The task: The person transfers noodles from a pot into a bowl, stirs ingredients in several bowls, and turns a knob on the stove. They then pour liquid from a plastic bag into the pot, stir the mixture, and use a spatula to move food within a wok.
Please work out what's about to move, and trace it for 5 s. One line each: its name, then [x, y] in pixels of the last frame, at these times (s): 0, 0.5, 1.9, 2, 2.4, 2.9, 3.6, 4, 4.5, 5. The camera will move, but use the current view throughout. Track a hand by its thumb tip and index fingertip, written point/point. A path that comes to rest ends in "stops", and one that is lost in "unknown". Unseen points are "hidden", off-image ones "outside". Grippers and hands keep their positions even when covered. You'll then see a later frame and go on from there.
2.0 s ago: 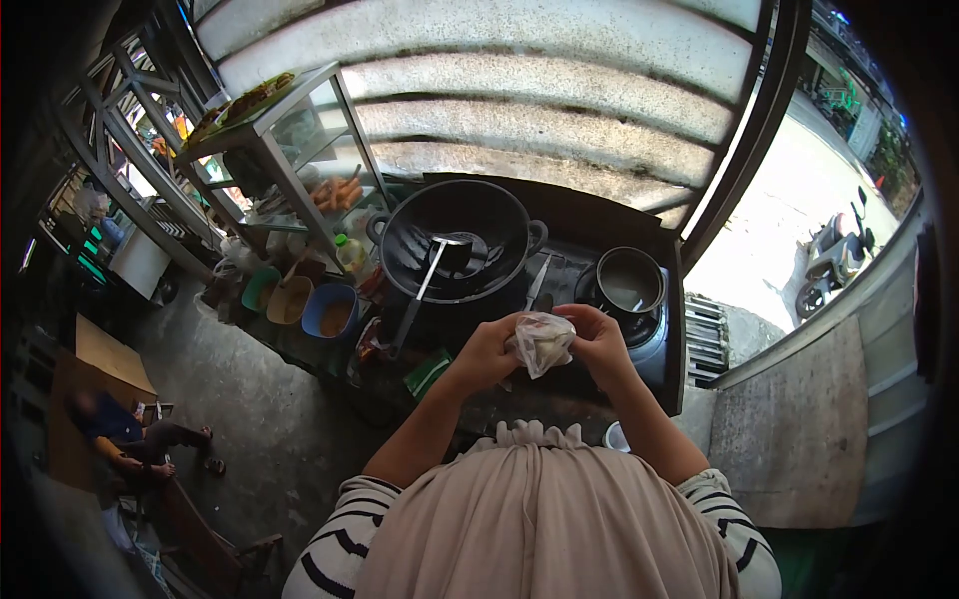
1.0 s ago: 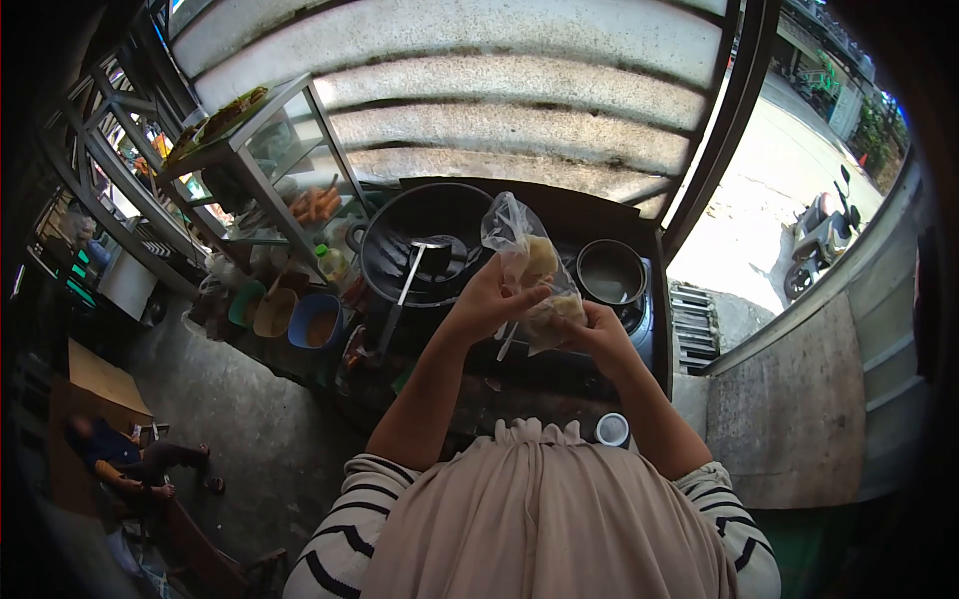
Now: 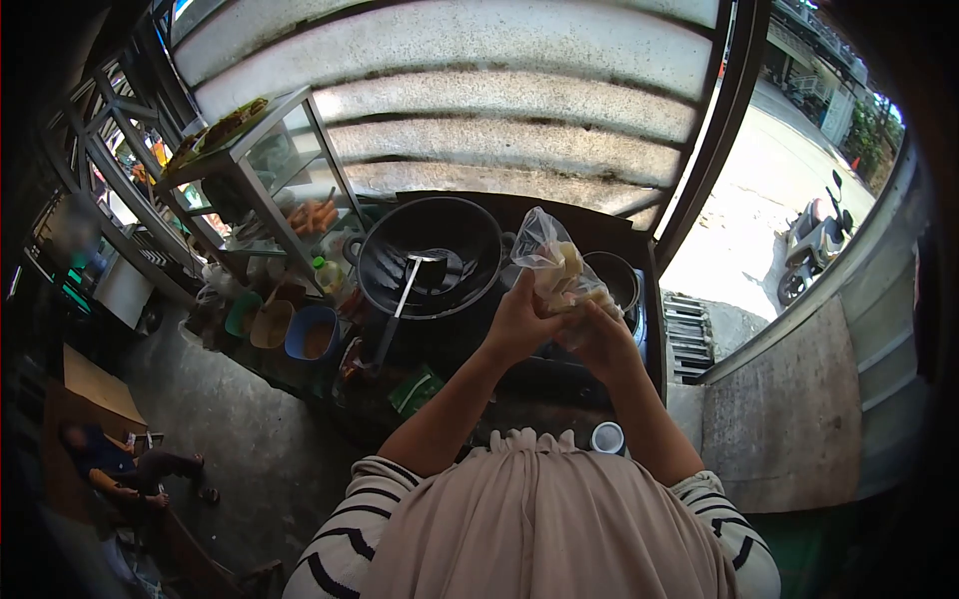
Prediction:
clear plastic bag of food: [560, 276] [591, 347] [626, 272] [630, 276] [628, 279] [631, 281] [634, 280] [636, 282] [635, 274] [630, 275]
left hand: [572, 314]/[550, 261] [597, 347]/[589, 322] [488, 309]/[493, 305] [488, 309]/[493, 304] [495, 307]/[500, 302] unknown
right hand: [591, 305]/[575, 294] [598, 363]/[586, 357] [639, 278]/[649, 275] [631, 274]/[645, 275] [629, 273]/[632, 269] [627, 268]/[629, 263] [628, 272]/[630, 268] [629, 270]/[629, 264] [631, 261]/[625, 259] [625, 257]/[628, 255]

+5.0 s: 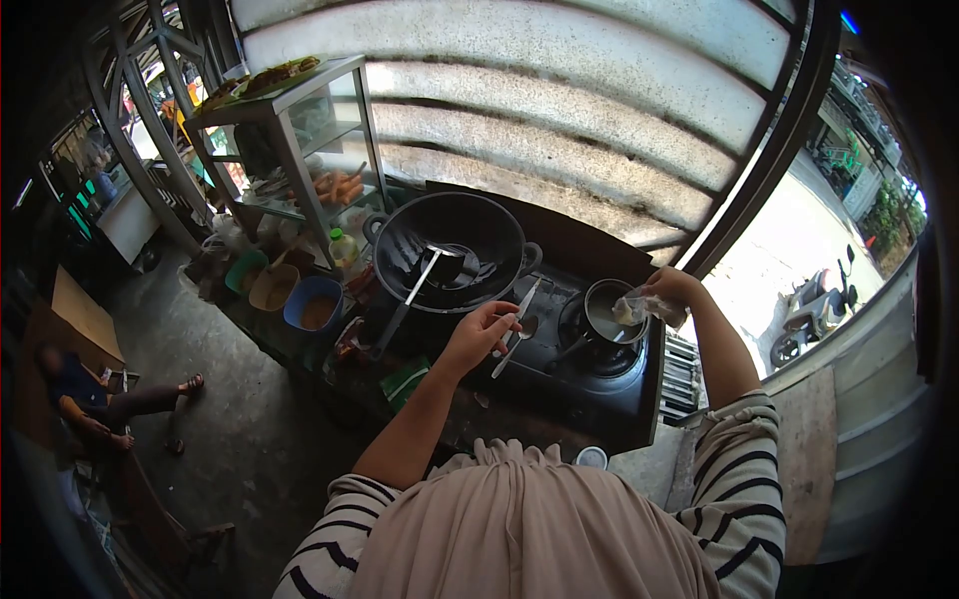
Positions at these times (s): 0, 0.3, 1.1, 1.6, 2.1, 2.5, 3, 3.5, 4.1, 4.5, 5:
clear plastic bag of food: [644, 308] [645, 307] [571, 272] [598, 263] [637, 293] [635, 289] [622, 281] [625, 288] stops
left hand: [511, 316]/[515, 312] [510, 316]/[515, 313] [578, 323]/[577, 298] [580, 299]/[581, 287] [461, 263]/[487, 273] [417, 242]/[448, 255] [417, 234]/[442, 243] [423, 238]/[443, 242] [420, 237]/[440, 241] [422, 240]/[440, 243] [467, 267]/[480, 266]
right hand: [644, 290]/[646, 288] [645, 290]/[648, 289] [603, 252]/[594, 240] [604, 310]/[599, 296] [661, 299]/[673, 286] [658, 277]/[663, 262] [654, 272]/[656, 253] [650, 277]/[652, 255] [646, 273]/[650, 250] [647, 265]/[653, 245] [650, 272]/[656, 253]

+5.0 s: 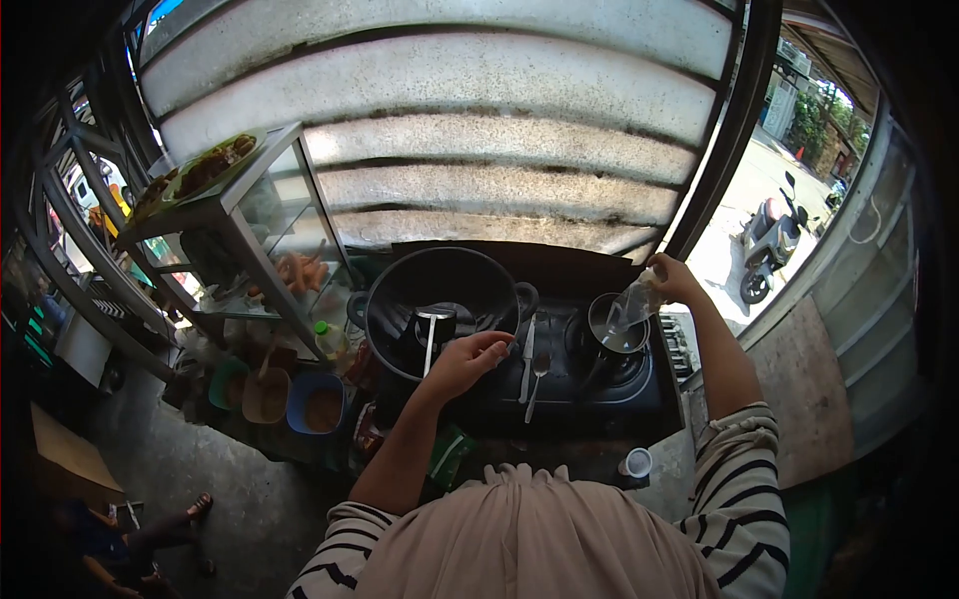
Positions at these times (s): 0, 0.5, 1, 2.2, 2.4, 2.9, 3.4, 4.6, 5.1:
clear plastic bag of food: [635, 301] [655, 290] [650, 304] [640, 304] [643, 308] [637, 306] [640, 304] [649, 303] [648, 302]
left hand: [503, 342]/[510, 335] [612, 304]/[620, 295] [607, 316]/[602, 294] [611, 331]/[602, 320] [612, 330]/[603, 320] [611, 328]/[602, 317] [614, 327]/[605, 317] [610, 331]/[600, 321] [610, 331]/[598, 321]
right hand: [651, 285]/[651, 265] [677, 278]/[668, 258] [665, 284]/[654, 264] [657, 285]/[645, 269] [653, 285]/[640, 273] [660, 290]/[643, 276] [664, 290]/[648, 276] [658, 283]/[645, 274] [659, 277]/[647, 267]

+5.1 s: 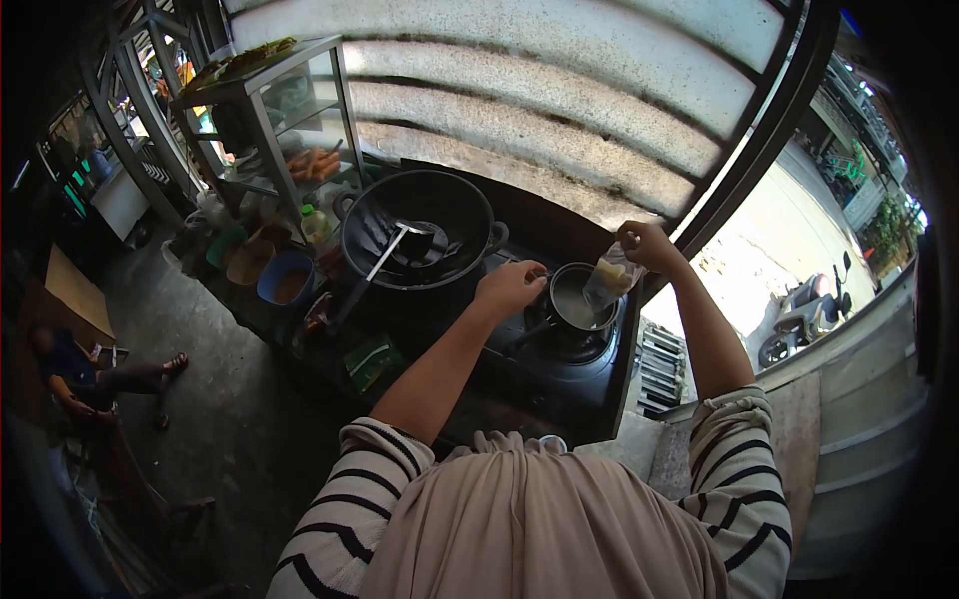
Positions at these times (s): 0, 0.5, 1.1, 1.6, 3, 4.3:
clear plastic bag of food: [611, 277] [614, 275] [609, 274] [606, 277] [600, 277] [533, 271]
right hand: [632, 254]/[622, 240] [632, 254]/[624, 239] [627, 253]/[619, 238] [622, 254]/[616, 237] [624, 249]/[619, 244] [546, 336]/[542, 328]

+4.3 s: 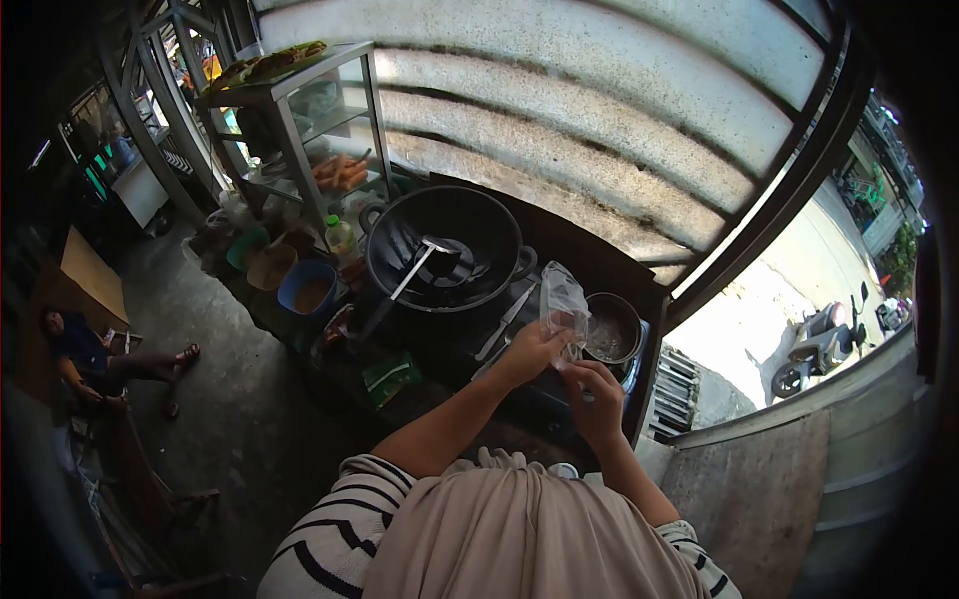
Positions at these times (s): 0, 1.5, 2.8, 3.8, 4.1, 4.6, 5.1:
metal spatula with black handle: [402, 286] [402, 286] [402, 286] [402, 286] [402, 286] [405, 294] [414, 318]
left hand: [570, 331]/[575, 316] [312, 217]/[323, 222] [296, 326]/[301, 334] [348, 383]/[363, 388] [346, 354]/[347, 360] [366, 344]/[376, 351] [385, 370]/[393, 380]
right hand: [571, 378]/[569, 371] [571, 434]/[583, 429] [463, 426]/[475, 415] [509, 540]/[514, 530] [516, 549]/[521, 539] [525, 552]/[529, 543] [484, 514]/[487, 504]

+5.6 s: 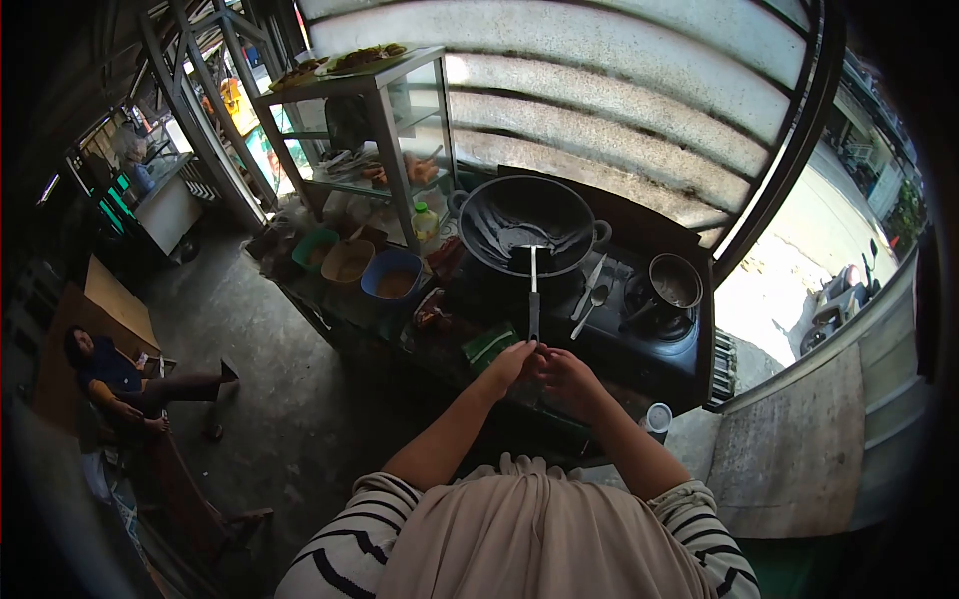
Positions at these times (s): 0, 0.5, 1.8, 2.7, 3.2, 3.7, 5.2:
metal spatula with black handle: [533, 291] [554, 249] [526, 243] [565, 223] [565, 234] [563, 238] [549, 237]
left hand: [534, 342]/[544, 348] [447, 351]/[459, 354] [365, 257]/[375, 257] [361, 257]/[372, 257] [356, 260]/[366, 259] stops
right hand: [555, 359]/[548, 354] [578, 281]/[574, 278] [524, 256]/[530, 249] [561, 253]/[572, 243] [565, 264]/[577, 253] [567, 274]/[579, 259] [556, 279]/[554, 254]

